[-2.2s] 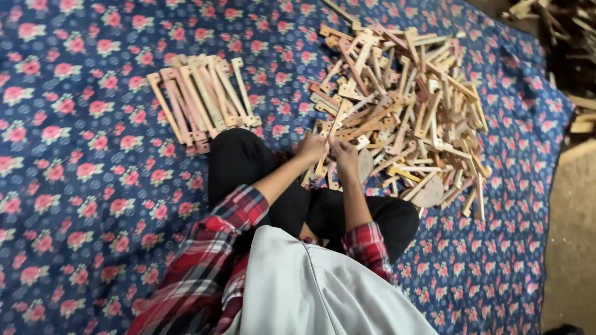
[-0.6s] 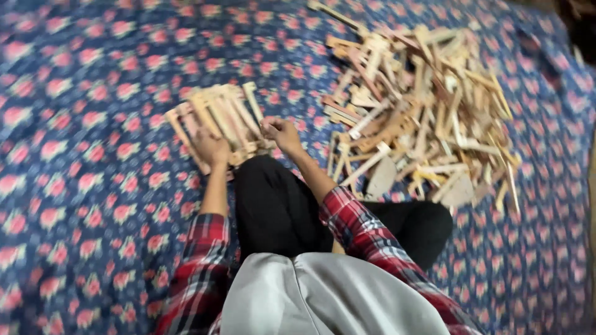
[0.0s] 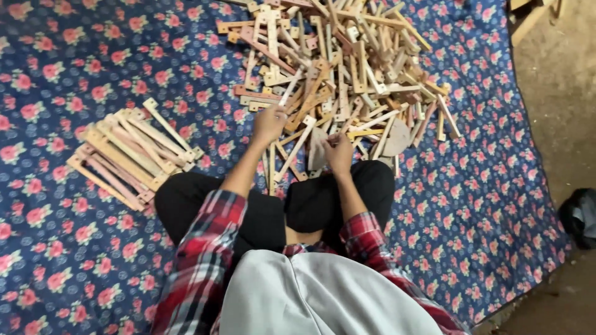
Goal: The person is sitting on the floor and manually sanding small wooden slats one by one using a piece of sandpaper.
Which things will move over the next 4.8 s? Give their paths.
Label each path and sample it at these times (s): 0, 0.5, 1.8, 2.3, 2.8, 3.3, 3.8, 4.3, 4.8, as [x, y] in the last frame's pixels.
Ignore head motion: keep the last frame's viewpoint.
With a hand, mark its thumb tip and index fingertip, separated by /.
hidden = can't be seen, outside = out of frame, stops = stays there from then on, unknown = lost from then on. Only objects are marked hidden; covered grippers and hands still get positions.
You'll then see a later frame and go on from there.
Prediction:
orange-tan wooden slat: [305, 105] [294, 97] [290, 142] [295, 136] [300, 135] [302, 135] [300, 134] stops
grey sandpaper disc: [318, 149] [307, 146] [307, 147] [340, 133] [344, 131] [332, 130] [327, 130] [319, 134] [299, 145]
left hand: [283, 117]/[285, 112] [284, 124]/[281, 117] [282, 152]/[284, 158] [286, 150]/[288, 153] [287, 149]/[291, 147] [288, 148]/[290, 147] [288, 148]/[291, 148] [284, 146]/[290, 157] [281, 144]/[287, 156]
right hand: [322, 142]/[329, 140] [300, 152]/[322, 137] [296, 134]/[304, 134] [357, 102]/[347, 113] [343, 112]/[350, 114] [328, 116]/[338, 126] [328, 114]/[336, 127] [314, 120]/[326, 130] [291, 144]/[305, 144]

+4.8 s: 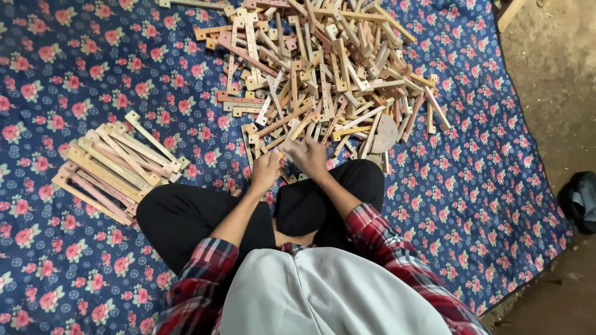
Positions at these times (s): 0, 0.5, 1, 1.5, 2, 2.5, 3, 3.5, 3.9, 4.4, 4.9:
grey sandpaper disc: [295, 151] [315, 137] [298, 150] [313, 137] [310, 132] [309, 134] [314, 130] [316, 132] [316, 135] [317, 139] [309, 143]
right hand: [287, 151]/[301, 150] [310, 122]/[329, 121] [290, 148]/[303, 147] [307, 126]/[318, 133] [314, 116]/[320, 130] [311, 115]/[318, 131] [316, 114]/[324, 128] [316, 117]/[327, 130] [315, 122]/[325, 132] [315, 124]/[326, 137] [304, 130]/[315, 138]

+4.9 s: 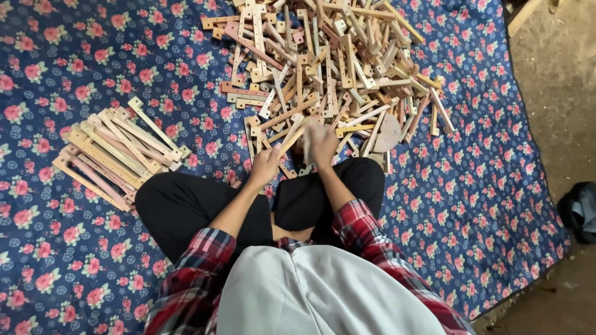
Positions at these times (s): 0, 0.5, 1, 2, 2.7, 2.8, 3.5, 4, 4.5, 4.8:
grey sandpaper disc: [313, 139] [284, 151] [299, 144] [297, 148] [310, 137] [306, 139] [314, 136] [309, 137] [325, 134] [307, 142]
left hand: [278, 146]/[284, 160] [264, 141]/[275, 163] [266, 143]/[275, 163] [276, 152]/[278, 166] [275, 154]/[276, 166] [274, 155]/[276, 166] [276, 156]/[278, 166] [275, 153]/[279, 165] [273, 152]/[272, 156] [272, 152]/[273, 155]
right hand: [309, 125]/[319, 134] [275, 149]/[294, 153] [291, 135]/[306, 142] [286, 141]/[297, 146] [312, 118]/[313, 134] [308, 119]/[310, 136] [316, 119]/[323, 129] [310, 122]/[317, 136] [332, 114]/[330, 122] [301, 133]/[308, 135]

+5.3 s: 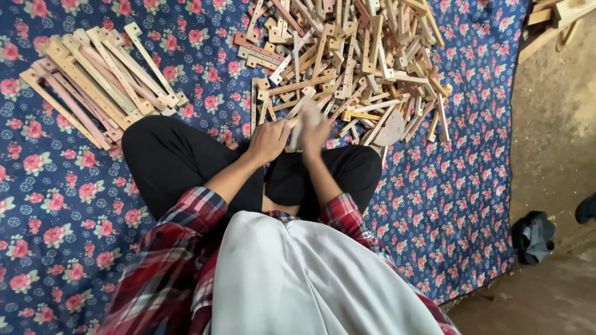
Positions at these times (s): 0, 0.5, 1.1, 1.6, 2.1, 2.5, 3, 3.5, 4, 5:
grey sandpaper disc: [305, 121] [331, 106] [320, 107] [342, 107] [316, 106] [330, 103] [306, 110] [334, 98] [327, 101] [318, 106]
left hand: [288, 121]/[285, 132] [283, 120]/[281, 123] [285, 120]/[279, 132] [287, 122]/[282, 135] [286, 119]/[281, 135] [288, 122]/[281, 138] [285, 115]/[279, 134] [296, 122]/[289, 139] stops
right hand: [301, 110]/[309, 118] [330, 105]/[334, 111] [309, 108]/[327, 103] [333, 102]/[347, 103] [305, 106]/[318, 110] [320, 98]/[332, 107] [294, 112]/[309, 116] [322, 94]/[331, 103] [317, 101]/[332, 108] [305, 107]/[326, 104]

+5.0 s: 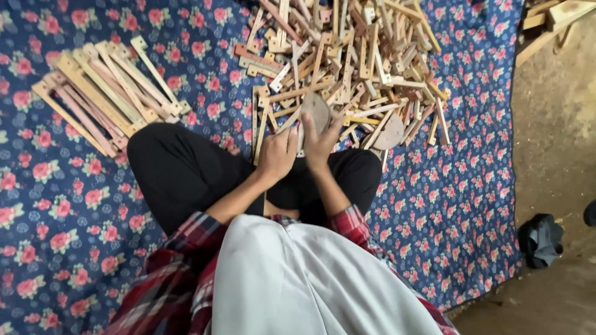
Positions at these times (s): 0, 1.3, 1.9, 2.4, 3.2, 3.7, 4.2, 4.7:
orange-tan wooden slat: [300, 128] [320, 128] [316, 131] [311, 124] [312, 125] [310, 125] [312, 121] [318, 125]
grey sandpaper disc: [316, 114] [380, 119] [359, 112] [342, 119] [357, 109] [345, 120] [356, 129] [333, 135]
left hand: [296, 130]/[290, 147] [301, 137]/[304, 162] [302, 137]/[305, 161] [296, 133]/[299, 155] [298, 133]/[302, 156] [295, 133]/[301, 154] [297, 134]/[305, 150] [295, 139]/[297, 155]
right hand: [303, 114]/[324, 111] [378, 107]/[382, 108] [327, 108]/[350, 106] [312, 117]/[341, 113] [327, 99]/[355, 99] [320, 119]/[341, 117] [344, 122]/[352, 125] [299, 137]/[322, 134]

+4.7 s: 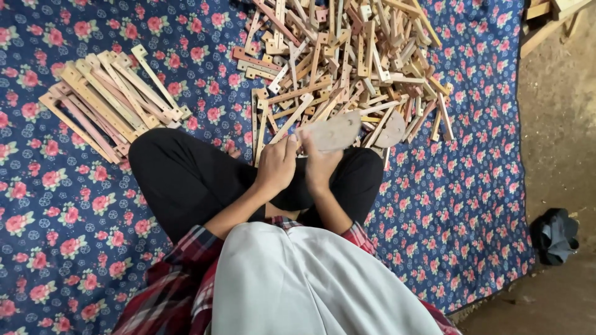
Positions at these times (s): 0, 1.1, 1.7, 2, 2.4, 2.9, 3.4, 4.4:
orange-tan wooden slat: [314, 123] [309, 130] [305, 132] [308, 131] [309, 133] [308, 117] [320, 119] [317, 134]
grey sandpaper disc: [331, 133] [335, 131] [350, 115] [334, 128] [341, 126] [386, 139] [357, 123] [359, 117]
left hand: [292, 138]/[295, 154] [289, 136]/[295, 159] [291, 138]/[294, 161] [292, 139]/[293, 160] [293, 140]/[295, 161] [298, 147]/[297, 147] [294, 145]/[295, 154] [296, 153]/[295, 159]
right hand: [297, 136]/[321, 132] [304, 133]/[328, 127] [324, 112]/[339, 111] [307, 133]/[328, 129] [315, 128]/[337, 122] [382, 124]/[376, 134] [322, 120]/[343, 116] [330, 114]/[351, 111]

